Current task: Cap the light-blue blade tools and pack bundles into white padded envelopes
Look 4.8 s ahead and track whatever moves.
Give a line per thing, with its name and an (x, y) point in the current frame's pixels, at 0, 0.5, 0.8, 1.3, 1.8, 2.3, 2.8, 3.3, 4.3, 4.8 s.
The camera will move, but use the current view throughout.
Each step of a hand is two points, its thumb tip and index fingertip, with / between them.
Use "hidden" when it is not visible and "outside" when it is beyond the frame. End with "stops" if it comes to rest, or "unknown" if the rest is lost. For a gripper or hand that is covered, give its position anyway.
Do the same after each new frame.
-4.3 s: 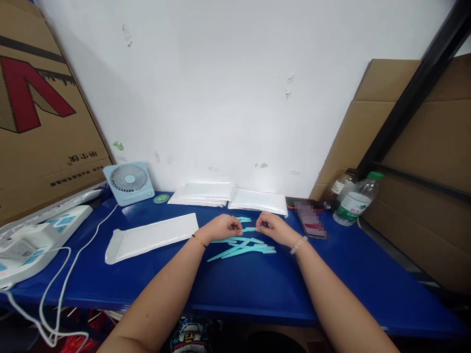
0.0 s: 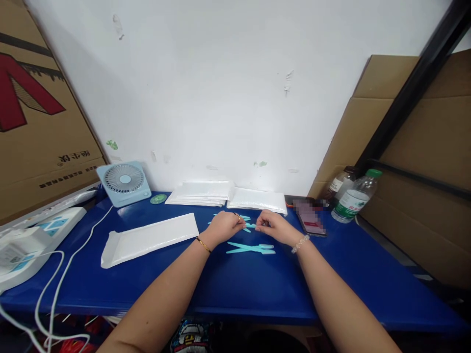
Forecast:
light-blue blade tool: (244, 226) (235, 221) hidden hidden hidden hidden hidden hidden hidden hidden
light-blue blade tool: (250, 249) (250, 249) (247, 250) (244, 221) hidden hidden hidden hidden hidden hidden
light-blue blade tool: (252, 248) (252, 248) (252, 248) (252, 248) (246, 255) (240, 225) (234, 228) hidden hidden hidden
light-blue blade tool: hidden hidden hidden hidden hidden hidden hidden (238, 218) (247, 233) (243, 248)
left hand: (246, 226)/(242, 231) (236, 224)/(236, 211) (232, 221)/(232, 216) (240, 220)/(237, 224) (245, 235)/(242, 233) (238, 222)/(235, 228) (238, 217)/(236, 225) (240, 218)/(241, 226) (247, 234)/(246, 242) (229, 229)/(228, 229)
right hand: (256, 228)/(259, 229) (265, 235)/(266, 233) (266, 249)/(265, 245) (263, 225)/(264, 226) (267, 266)/(266, 258) (262, 226)/(263, 225) (264, 236)/(262, 237) (265, 211)/(266, 208) (257, 214)/(261, 221) (259, 227)/(259, 228)

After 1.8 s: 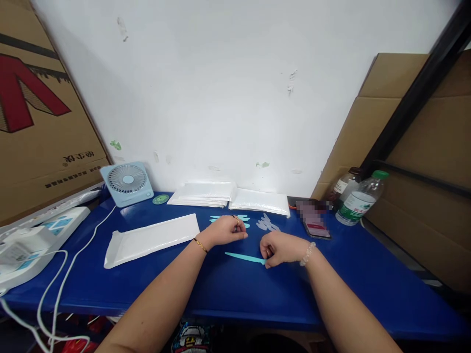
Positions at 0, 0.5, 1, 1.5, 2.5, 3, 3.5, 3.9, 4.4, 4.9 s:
light-blue blade tool: (248, 258) (242, 227) (236, 229) hidden hidden hidden hidden hidden hidden hidden
light-blue blade tool: hidden hidden hidden (240, 219) (249, 235) (245, 250) stops
light-blue blade tool: hidden hidden hidden hidden hidden (236, 229) (240, 232) (241, 240) stops
left hand: (247, 237)/(244, 234) (240, 223)/(237, 230) (240, 218)/(238, 227) (242, 219)/(243, 228) (249, 236)/(248, 244) (231, 230)/(230, 231) (235, 232)/(235, 234) (239, 227)/(237, 224) (232, 221)/(230, 221) (235, 221)/(233, 221)
right hand: (269, 268)/(268, 260) (264, 228)/(265, 226) (266, 238)/(264, 238) (268, 212)/(268, 209) (260, 216)/(263, 223) (261, 229)/(261, 229) (257, 233)/(255, 234) (265, 226)/(263, 227) (263, 221)/(260, 223) (259, 223)/(256, 222)

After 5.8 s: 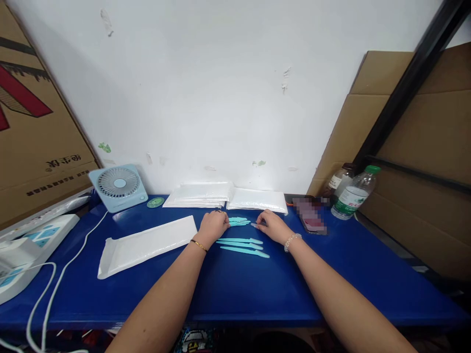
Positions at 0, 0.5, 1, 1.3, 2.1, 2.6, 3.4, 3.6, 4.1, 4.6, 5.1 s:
light-blue blade tool: (234, 225) (235, 222) (237, 223) (239, 224) (242, 229) (240, 235) (240, 235) (240, 235) (240, 235) (240, 235) hidden
light-blue blade tool: hidden hidden hidden hidden hidden (235, 226) (237, 218) (239, 218) (241, 217) (243, 225) (244, 251)
left hand: (228, 225)/(227, 224) (228, 218)/(228, 220) (231, 219)/(231, 221) (232, 220)/(232, 222) (238, 229)/(237, 231) (230, 225)/(229, 226) (235, 220)/(233, 220) (238, 220)/(235, 222) (240, 221)/(236, 222) (242, 228)/(238, 229) (226, 220)/(225, 221)
right hand: (258, 225)/(259, 225) (259, 222)/(257, 222) (257, 224)/(257, 223) (254, 223)/(255, 223) (253, 227)/(252, 229) (262, 223)/(263, 224) (268, 206)/(268, 208) (268, 205)/(268, 199) (264, 206)/(264, 207) (260, 214)/(258, 215) (269, 229)/(269, 231)

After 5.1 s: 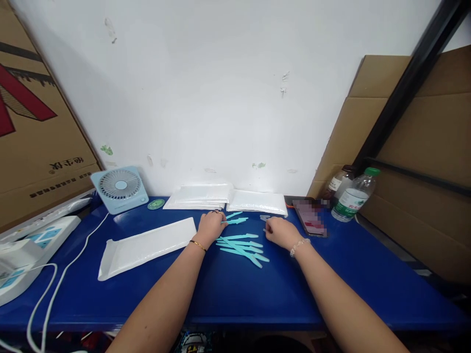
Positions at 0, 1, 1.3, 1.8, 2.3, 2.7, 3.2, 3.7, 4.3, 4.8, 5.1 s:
light-blue blade tool: (231, 223) (240, 222) (241, 221) (238, 235) (238, 235) (238, 235) (238, 235) hidden hidden hidden hidden
light-blue blade tool: hidden hidden hidden (233, 225) (233, 225) (236, 223) (237, 222) (241, 227) (244, 232) (241, 237) hidden
clear plastic blade cap: hidden hidden hidden hidden hidden hidden hidden hidden hidden (258, 222) (262, 210)
left hand: (226, 222)/(224, 222) (235, 221)/(235, 224) (234, 221)/(234, 224) (229, 223)/(230, 220) (230, 219)/(230, 220) (234, 222)/(233, 223) (235, 223)/(234, 224) (240, 227)/(239, 227) (244, 230)/(240, 230) (231, 226)/(229, 227) (234, 222)/(232, 224)
right hand: (269, 231)/(269, 233) (259, 217)/(258, 216) (261, 215)/(260, 214) (275, 216)/(275, 218) (270, 226)/(270, 227) (266, 231)/(265, 231) (259, 220)/(257, 221) (257, 223)/(254, 222) (258, 224)/(254, 223) (260, 220)/(259, 223) (266, 209)/(267, 206)

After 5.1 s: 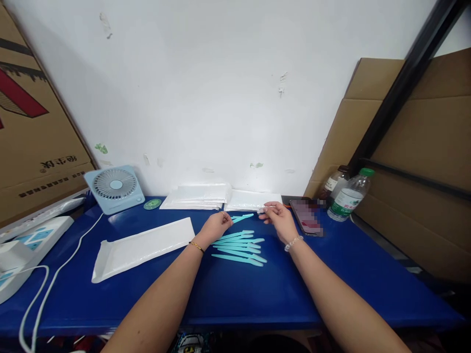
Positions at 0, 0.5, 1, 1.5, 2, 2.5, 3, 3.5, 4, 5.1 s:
white padded envelope with open flap: (144, 248) (144, 248) (144, 248) (144, 248) (144, 248) (144, 248) (144, 248) (144, 248) (144, 248) (220, 215)
bundle of light-blue blade tools: hidden hidden hidden hidden hidden hidden (243, 246) (251, 228) (254, 240) (272, 224)
light-blue blade tool: (237, 220) (240, 218) (243, 228) (237, 234) hidden hidden hidden hidden hidden hidden
light-blue blade tool: (231, 218) (231, 218) (231, 218) (230, 223) (233, 224) (238, 227) hidden hidden hidden hidden
clear plastic blade cap: (261, 210) (255, 211) (254, 226) hidden hidden hidden hidden hidden hidden hidden
left hand: (232, 223)/(230, 224) (235, 222)/(231, 223) (238, 229)/(234, 231) (223, 223)/(223, 224) (225, 224)/(224, 224) (229, 226)/(229, 228) (233, 255)/(235, 241) (250, 236)/(247, 234) (268, 266)/(262, 256) (200, 210)/(180, 199)
right hand: (264, 209)/(265, 207) (260, 209)/(262, 211) (263, 211)/(262, 212) (260, 223)/(257, 224) (254, 225)/(251, 226) (252, 227)/(250, 229) (249, 256)/(244, 241) (252, 222)/(246, 213) (244, 243)/(237, 236) (256, 217)/(261, 221)

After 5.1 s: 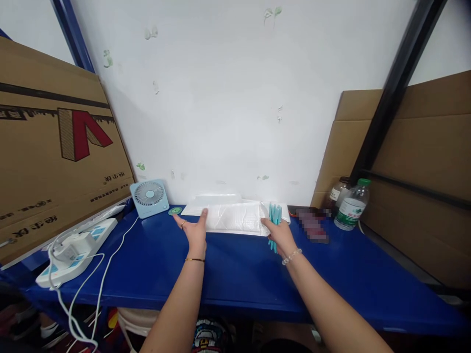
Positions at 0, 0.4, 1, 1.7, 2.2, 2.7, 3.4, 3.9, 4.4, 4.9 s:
white padded envelope with open flap: (232, 219) (243, 228) (256, 221) (251, 227) (243, 229) (255, 233) (223, 188) (218, 200) stops
white padded envelope: (261, 209) (261, 209) (261, 209) (261, 209) (261, 209) (261, 209) (261, 209) (258, 209) (245, 233) (258, 234)
bundle of light-blue blade tools: (274, 226) (288, 222) (312, 183) (280, 189) hidden hidden hidden hidden hidden hidden
left hand: (216, 213)/(200, 205) (250, 240)/(250, 212) (265, 234)/(258, 209) (261, 233)/(254, 209) (251, 227)/(244, 206) (252, 235)/(253, 217) (193, 203)/(186, 198) (218, 210)/(216, 206) (237, 242)/(235, 216) (241, 241)/(244, 224)
right hand: (261, 219)/(266, 223) (276, 216)/(278, 216) (311, 167)/(299, 178) (267, 176)/(263, 189) (240, 196)/(240, 189) (246, 203)/(251, 200) (239, 177)/(239, 186) (270, 217)/(262, 209) (257, 242)/(250, 231) (285, 213)/(275, 217)

